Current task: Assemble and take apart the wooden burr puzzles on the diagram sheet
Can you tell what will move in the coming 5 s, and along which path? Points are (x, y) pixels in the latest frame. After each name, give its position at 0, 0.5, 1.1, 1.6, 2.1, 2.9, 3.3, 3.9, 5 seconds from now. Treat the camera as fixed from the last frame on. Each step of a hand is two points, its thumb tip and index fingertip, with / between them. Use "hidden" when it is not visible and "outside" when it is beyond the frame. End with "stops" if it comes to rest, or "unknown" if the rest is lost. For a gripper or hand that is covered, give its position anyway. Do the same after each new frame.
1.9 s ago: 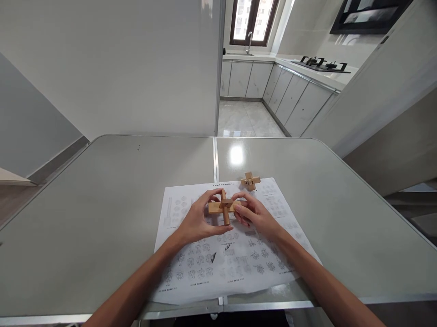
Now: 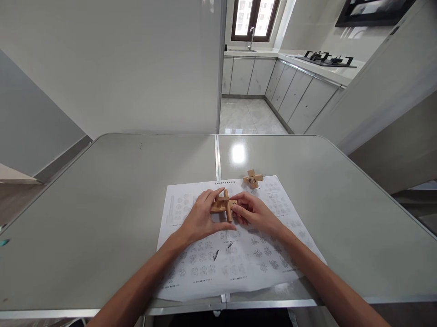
flat brown wooden puzzle piece with side notches: (221, 207) (220, 203) (222, 203) (209, 192) (220, 202) (227, 206) (221, 201) (220, 201) (212, 212)
flat brown wooden puzzle piece with C-shaped slot: (228, 207) (229, 207) (233, 201) (226, 216) stops
flat brown wooden puzzle piece with closed slot: (223, 200) (219, 197) (214, 195) (211, 193) (222, 206) (230, 210) (233, 210) stops
left hand: (237, 229)/(229, 190) (223, 203)/(221, 204) (222, 199)/(218, 203) (210, 187)/(210, 191) (226, 201)/(221, 202) (224, 199)/(228, 205) (219, 195)/(220, 205) (216, 193)/(217, 203) (214, 195)/(210, 209)
right hand: (232, 204)/(231, 205) (231, 206)/(231, 198) (231, 217)/(237, 186) (225, 230)/(221, 202) (224, 230)/(235, 186) (232, 226)/(232, 191) (233, 225)/(234, 191) (234, 223)/(235, 194) (239, 222)/(234, 188)

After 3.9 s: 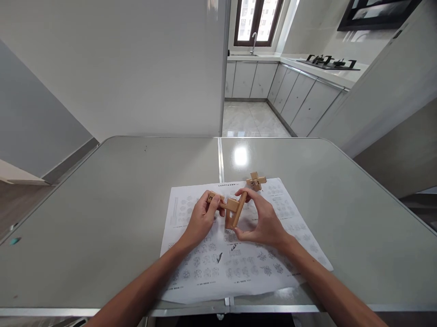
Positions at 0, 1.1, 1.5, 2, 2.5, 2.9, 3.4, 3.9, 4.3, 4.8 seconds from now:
flat brown wooden puzzle piece with side notches: (223, 203) (215, 213) (217, 216) (218, 211) hidden hidden hidden (174, 205) stops
flat brown wooden puzzle piece with C-shaped slot: (230, 218) (230, 218) (230, 218) (224, 214) (223, 219) (207, 206) (190, 195) (181, 196) stops
flat brown wooden puzzle piece with closed slot: (240, 210) (239, 211) (241, 215) (232, 215) (231, 216) (213, 202) (190, 191) (187, 189) stops
pale notched wooden puzzle bar: (256, 181) (256, 181) (256, 181) (256, 181) (256, 181) (256, 181) (256, 181) (253, 183) (237, 196) (227, 205)
pale notched wooden puzzle bar: (255, 180) (255, 180) (255, 180) (255, 180) (255, 180) (255, 180) (255, 180) (252, 182) (236, 197) (229, 204)
pale notched wooden puzzle bar: (256, 183) (256, 183) (256, 183) (256, 183) (256, 183) (256, 183) (256, 183) (253, 185) (238, 194) (230, 201)
left hand: (220, 194)/(221, 205) (217, 197)/(214, 210) (218, 201)/(210, 213) (227, 209)/(221, 205) (240, 237)/(237, 202) (221, 209)/(215, 189) (197, 193)/(187, 186) (210, 199)/(210, 192) (222, 205)/(220, 197) (231, 212)/(230, 197)
right hand: (237, 225)/(238, 196) (242, 224)/(237, 189) (241, 228)/(234, 195) (233, 230)/(229, 195) (236, 221)/(232, 191) (241, 205)/(238, 197) (248, 194)/(246, 188) (249, 190)/(250, 181) (245, 198)/(245, 203) (235, 215)/(237, 207)

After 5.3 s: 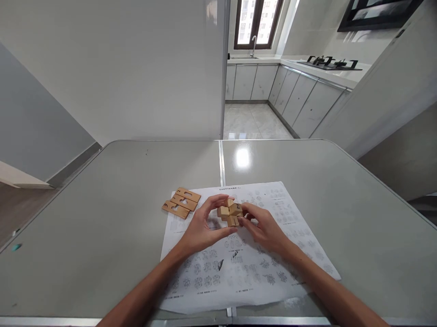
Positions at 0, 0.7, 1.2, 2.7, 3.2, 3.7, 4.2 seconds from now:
pale notched wooden puzzle bar: (230, 212) (232, 218) (231, 213) (228, 208) (221, 199) (229, 205) (221, 210)
pale notched wooden puzzle bar: (232, 216) (232, 221) (233, 219) (242, 212) (236, 217) stops
pale notched wooden puzzle bar: (234, 210) (233, 216) (234, 213) (231, 205) (226, 199) (232, 207) (251, 218)
left hand: (237, 230)/(230, 198) (239, 238)/(233, 202) (239, 235)/(231, 202) (236, 219)/(228, 200) (225, 206)/(220, 191) (236, 225)/(229, 195) (227, 219)/(226, 197)
right hand: (238, 216)/(234, 219) (240, 218)/(232, 220) (239, 218)/(237, 210) (237, 223)/(233, 201) (231, 228)/(230, 201) (240, 213)/(236, 210) (253, 198)/(254, 216)

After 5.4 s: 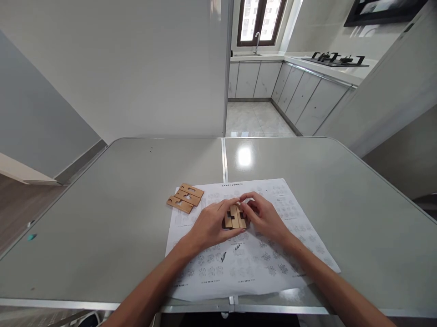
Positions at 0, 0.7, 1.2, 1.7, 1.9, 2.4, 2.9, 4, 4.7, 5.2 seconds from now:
pale notched wooden puzzle bar: (228, 218) (166, 230) (162, 226) (163, 227) (162, 226) (163, 228) (159, 235) (137, 233) (135, 230) (133, 230)
pale notched wooden puzzle bar: (235, 217) (172, 226) (168, 221) (170, 220) (168, 221) (169, 223) (165, 229) (155, 238) stops
pale notched wooden puzzle bar: (242, 217) (177, 221) (173, 215) stops
left hand: (242, 230)/(241, 202) (185, 229)/(169, 211) (179, 221)/(163, 209) (175, 232)/(157, 216) (175, 231)/(158, 214) (174, 230)/(160, 216) (172, 236)/(156, 221) (148, 240)/(127, 222) (140, 236)/(118, 227) (139, 234)/(125, 223)

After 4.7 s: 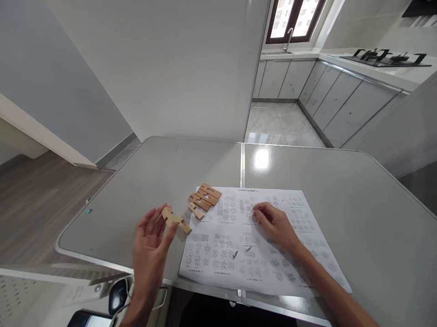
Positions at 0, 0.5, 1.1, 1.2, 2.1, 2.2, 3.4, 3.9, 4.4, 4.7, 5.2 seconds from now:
pale notched wooden puzzle bar: (169, 217) (167, 217) (174, 218) (177, 219) (179, 216) (181, 216) (184, 214) (188, 215) (190, 215) stops
left hand: (174, 223)/(157, 213) (173, 221)/(160, 210) (182, 226)/(163, 213) (182, 227)/(165, 213) (189, 222)/(175, 206) (191, 225)/(177, 207) (190, 220)/(181, 206) (194, 218)/(187, 204) (198, 225)/(183, 202) (189, 233)/(177, 214) (194, 224)/(185, 210)

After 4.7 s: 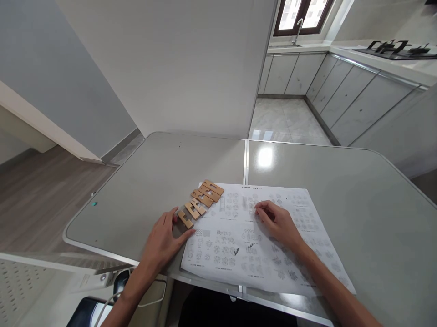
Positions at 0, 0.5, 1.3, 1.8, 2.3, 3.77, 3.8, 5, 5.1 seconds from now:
flat brown wooden puzzle piece with side notches: (202, 198) (202, 198) (208, 200) (219, 196) (234, 213) (233, 205) (234, 204) (247, 206) (247, 206)
flat brown wooden puzzle piece with C-shaped slot: (209, 193) (209, 193) (211, 193) (225, 194) (247, 209) (251, 218) stops
flat brown wooden puzzle piece with closed slot: (214, 187) (214, 187) (214, 187) (230, 188) (252, 203) (256, 199) (257, 199) (250, 203) (249, 203)
left hand: (191, 228)/(179, 209) (196, 220)/(188, 205) (217, 200)/(212, 185) (229, 203)/(228, 188) (242, 225)/(241, 198) (233, 210)/(230, 218) (235, 209)/(232, 218) (251, 213)/(248, 220) (251, 213)/(248, 220)
right hand: (259, 209)/(257, 212) (259, 209)/(257, 211) (259, 209)/(257, 211) (260, 207)/(256, 210) (256, 211)/(253, 198) (262, 205)/(262, 209) (263, 204)/(262, 209) (260, 214)/(248, 199) (260, 213)/(249, 198)

